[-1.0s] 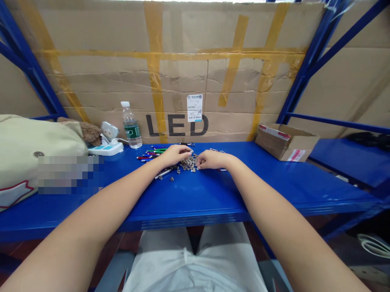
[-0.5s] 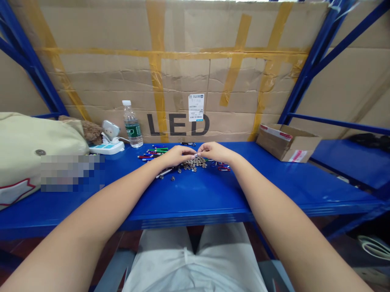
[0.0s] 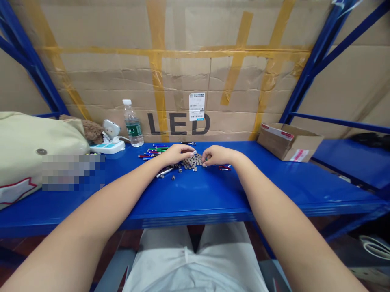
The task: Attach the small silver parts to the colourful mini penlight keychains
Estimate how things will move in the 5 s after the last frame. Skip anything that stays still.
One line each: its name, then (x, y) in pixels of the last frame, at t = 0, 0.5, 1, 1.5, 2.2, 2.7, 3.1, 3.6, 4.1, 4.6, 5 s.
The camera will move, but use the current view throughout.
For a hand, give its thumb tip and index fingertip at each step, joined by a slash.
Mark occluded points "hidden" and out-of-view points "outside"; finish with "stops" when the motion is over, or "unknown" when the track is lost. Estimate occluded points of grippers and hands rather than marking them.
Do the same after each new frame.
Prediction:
silver mini penlight: (192, 153) (192, 153) (191, 154) (192, 152) (190, 150) (191, 150) (192, 151) (194, 153) (193, 146) (189, 145) (190, 144)
small silver end cap: (180, 170) (180, 170) (180, 170) (180, 170) (180, 168) (195, 146) (195, 151) (197, 153) (195, 148) (193, 144) (193, 144)
left hand: (194, 155)/(196, 153) (194, 155)/(196, 154) (194, 155)/(196, 154) (195, 154)/(196, 152) (192, 151)/(194, 150) (193, 151)/(195, 150) (194, 151)/(195, 152) (195, 153)/(198, 152) (193, 149)/(195, 147) (190, 145)/(192, 148) (192, 148)/(193, 149)
right hand: (205, 165)/(203, 164) (204, 158)/(201, 160) (200, 159)/(199, 158) (197, 151)/(196, 149) (183, 169)/(180, 170) (197, 147)/(196, 148) (198, 152)/(197, 153) (200, 153)/(201, 155) (196, 144)/(199, 152) (197, 147)/(195, 145) (196, 147)/(198, 151)

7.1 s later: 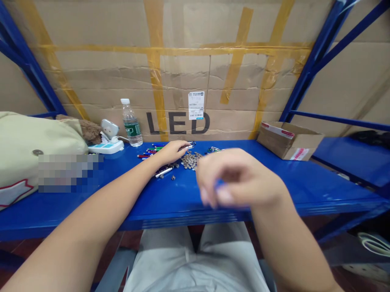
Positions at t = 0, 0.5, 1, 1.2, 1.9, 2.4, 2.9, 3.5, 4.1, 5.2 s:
silver mini penlight: (188, 147) (192, 151) (179, 149) (178, 148) (184, 148) (192, 148) (192, 149) (197, 146) (200, 144) (202, 144)
blue carabiner clip: hidden hidden hidden hidden hidden hidden (228, 149) (203, 143) stops
left hand: (189, 148)/(192, 145) (189, 148)/(192, 145) (186, 147)/(190, 144) (185, 147)/(189, 145) (185, 149)/(188, 147) (186, 150)/(189, 148) (187, 150)/(190, 148) (194, 147)/(186, 152) (191, 146)/(186, 151) (191, 142)/(188, 142)

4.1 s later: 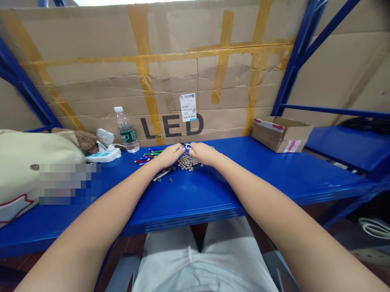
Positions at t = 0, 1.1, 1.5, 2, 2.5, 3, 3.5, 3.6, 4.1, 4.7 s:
silver mini penlight: (183, 148) (192, 147) (188, 142) (188, 142) (188, 142) hidden hidden hidden hidden hidden
blue carabiner clip: (187, 147) (194, 144) (194, 142) (194, 142) (194, 142) hidden hidden hidden hidden hidden
left hand: (186, 148)/(181, 154) (186, 145)/(184, 145) (181, 139)/(183, 138) (164, 152)/(165, 153) (164, 143)/(167, 141) (186, 153)/(191, 150) (186, 158)/(189, 144) stops
right hand: (189, 150)/(191, 154) (202, 141)/(202, 143) (202, 144)/(201, 145) (199, 151)/(199, 153) (202, 162)/(199, 160) (200, 163)/(198, 164) (189, 150)/(187, 150) (188, 150)/(187, 150) (198, 160)/(196, 160) (200, 163)/(196, 163)

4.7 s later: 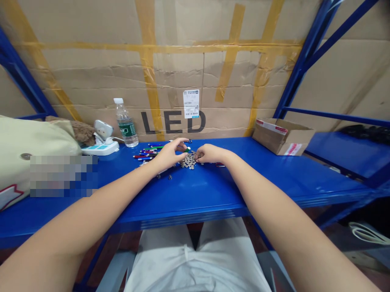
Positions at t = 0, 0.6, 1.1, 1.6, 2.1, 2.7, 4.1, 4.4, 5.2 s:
right hand: (200, 161)/(196, 161) (190, 150)/(188, 147) (198, 157)/(196, 156) (199, 164)/(196, 164) (198, 159)/(194, 160) (197, 153)/(194, 153) (199, 161)/(196, 160) (199, 161)/(196, 162) (189, 149)/(189, 147)

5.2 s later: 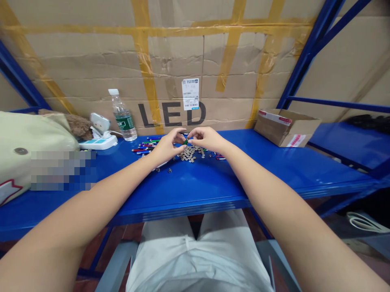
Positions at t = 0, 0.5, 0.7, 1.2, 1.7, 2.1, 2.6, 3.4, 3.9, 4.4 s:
right hand: (189, 142)/(188, 140) (193, 142)/(192, 139) (196, 144)/(192, 141) (192, 146)/(188, 142) (203, 153)/(201, 152) (204, 157)/(204, 157) (206, 157)/(205, 157) (204, 156)/(205, 156) (202, 152)/(200, 153) (195, 159)/(192, 160)

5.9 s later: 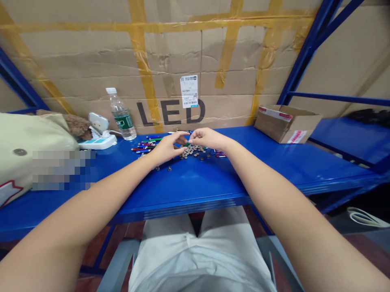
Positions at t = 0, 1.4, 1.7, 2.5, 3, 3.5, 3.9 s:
green mini penlight: (186, 144) (186, 143) (185, 144) (181, 137) (181, 138) (183, 140) (183, 142)
small silver end cap: (169, 169) (169, 169) (169, 169) (169, 169) (174, 158) (189, 138) hidden
left hand: (187, 148)/(190, 136) (186, 149)/(190, 136) (186, 148)/(189, 135) (180, 143)/(183, 131) (181, 146)/(184, 133) (183, 144)/(186, 134) (184, 144)/(188, 140)
right hand: (188, 141)/(189, 142) (192, 143)/(193, 141) (190, 144)/(190, 140) (178, 165)/(167, 168) (180, 156)/(176, 158) (192, 140)/(189, 140) (193, 142)/(191, 144)

